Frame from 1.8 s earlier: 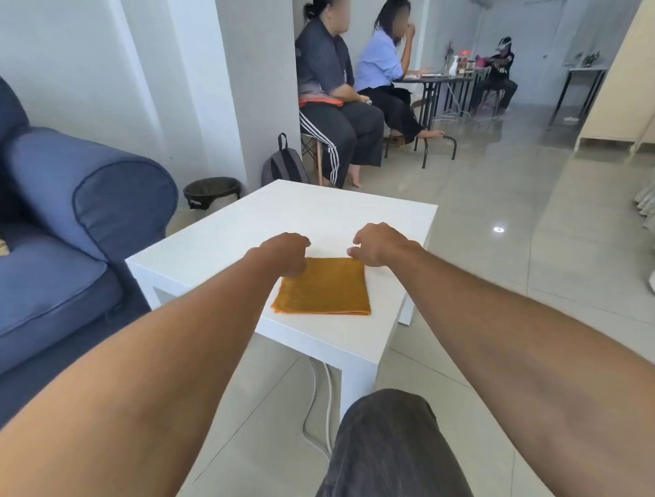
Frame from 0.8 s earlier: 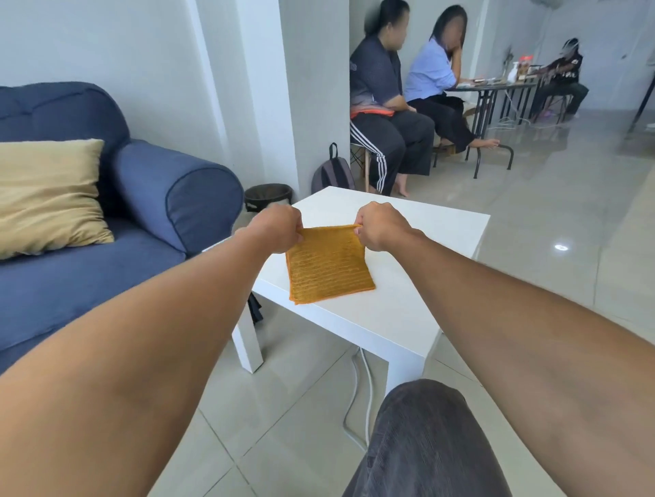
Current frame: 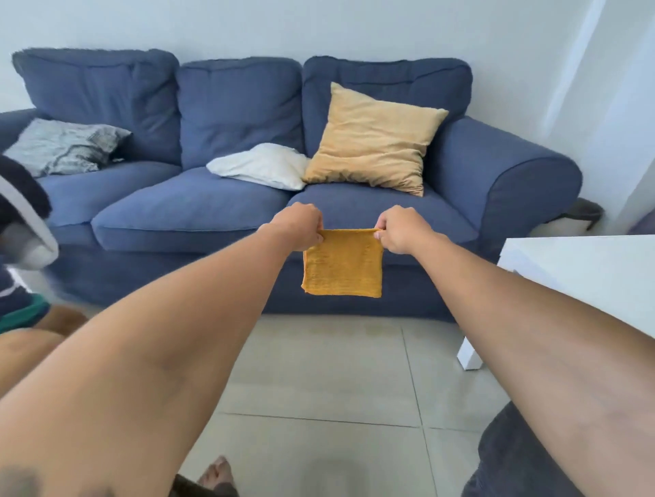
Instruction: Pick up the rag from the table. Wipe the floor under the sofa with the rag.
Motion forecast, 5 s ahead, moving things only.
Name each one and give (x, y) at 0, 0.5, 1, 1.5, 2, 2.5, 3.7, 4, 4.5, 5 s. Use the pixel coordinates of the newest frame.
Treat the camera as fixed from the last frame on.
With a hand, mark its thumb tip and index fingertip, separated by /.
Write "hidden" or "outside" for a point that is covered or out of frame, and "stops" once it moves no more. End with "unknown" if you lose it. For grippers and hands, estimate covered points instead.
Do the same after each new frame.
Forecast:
folded orange rag: (343, 263) (282, 319) (280, 302) (282, 333) (279, 329) (269, 335) (271, 373) (250, 352) (308, 347) (307, 329)
left hand: (319, 238)/(316, 234) (262, 304)/(261, 302) (261, 299)/(262, 296) (284, 330)/(279, 318) (296, 327)/(291, 313) (289, 332)/(282, 318) (289, 373)/(282, 353) (273, 345)/(263, 332) (325, 351)/(319, 334) (327, 328)/(319, 315)
right hand: (375, 234)/(375, 237) (302, 296)/(303, 298) (295, 296)/(294, 296) (308, 342)/(311, 341) (317, 355)/(318, 350) (331, 353)/(334, 347) (330, 355)/(334, 346) (350, 361)/(358, 351) stops

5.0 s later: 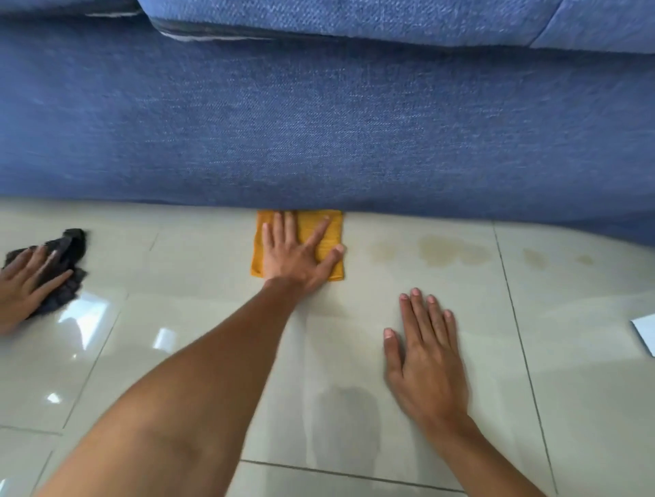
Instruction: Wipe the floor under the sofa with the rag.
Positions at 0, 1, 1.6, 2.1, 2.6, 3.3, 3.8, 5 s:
folded orange rag: (299, 244) (323, 321) (285, 270) (254, 326) (379, 322) (400, 322) (357, 253) (438, 320)
left hand: (339, 247)/(323, 217) (366, 339)/(353, 292) (326, 277)/(310, 242) (305, 325)/(285, 281) (422, 345)/(412, 295) (450, 354)/(432, 303) (403, 260)/(381, 226) (484, 353)/(478, 301)
right hand: (394, 331)/(411, 299) (432, 332)/(437, 302) (437, 355)/(447, 321) (485, 345)/(495, 316) (484, 346)/(495, 317) (495, 341)/(498, 314) (521, 348)/(520, 324) (557, 371)/(568, 339)

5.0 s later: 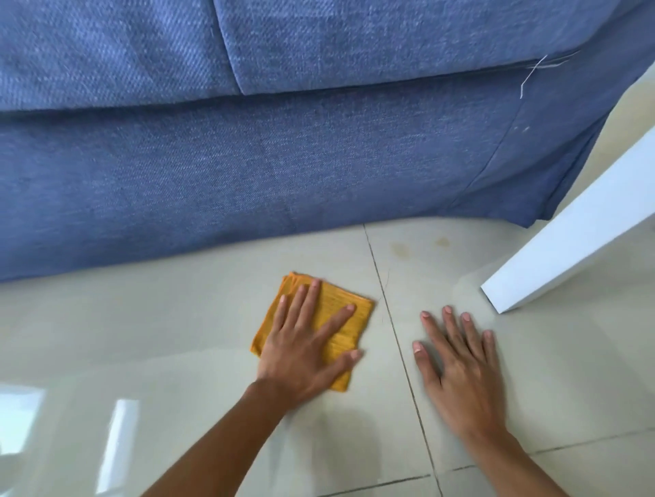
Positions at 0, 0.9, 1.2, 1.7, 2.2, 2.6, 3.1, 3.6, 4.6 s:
folded orange rag: (313, 330) (273, 338) (376, 253) (338, 273) (401, 301) (386, 241) (352, 346) (379, 346) (233, 451)
left hand: (355, 350)/(348, 302) (318, 344)/(307, 300) (420, 260)/(402, 228) (384, 278)/(372, 243) (443, 323)/(441, 282) (429, 245)/(414, 217) (377, 355)/(375, 312) (424, 366)/(413, 319) (214, 395)/(225, 361)
right hand: (424, 348)/(432, 316) (473, 346)/(470, 319) (474, 348)/(470, 320) (474, 348)/(481, 324) (482, 349)/(488, 326) (482, 349)/(486, 325) (510, 373)/(499, 330) (505, 364)/(493, 331) (275, 391)/(281, 367)

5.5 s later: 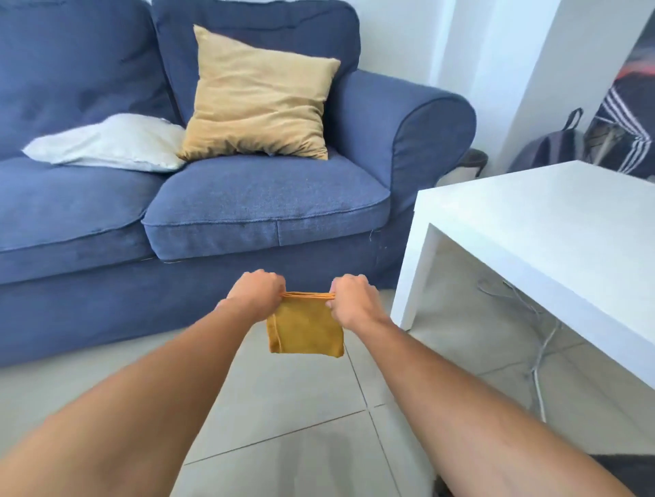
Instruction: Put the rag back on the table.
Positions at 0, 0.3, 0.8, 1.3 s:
folded orange rag: (306, 324) (388, 254) outside outside
left hand: (274, 288)/(281, 291) (348, 211)/(357, 213) (644, 174)/(638, 178) outside
right hand: (335, 293)/(338, 291) (427, 232)/(431, 227) outside outside

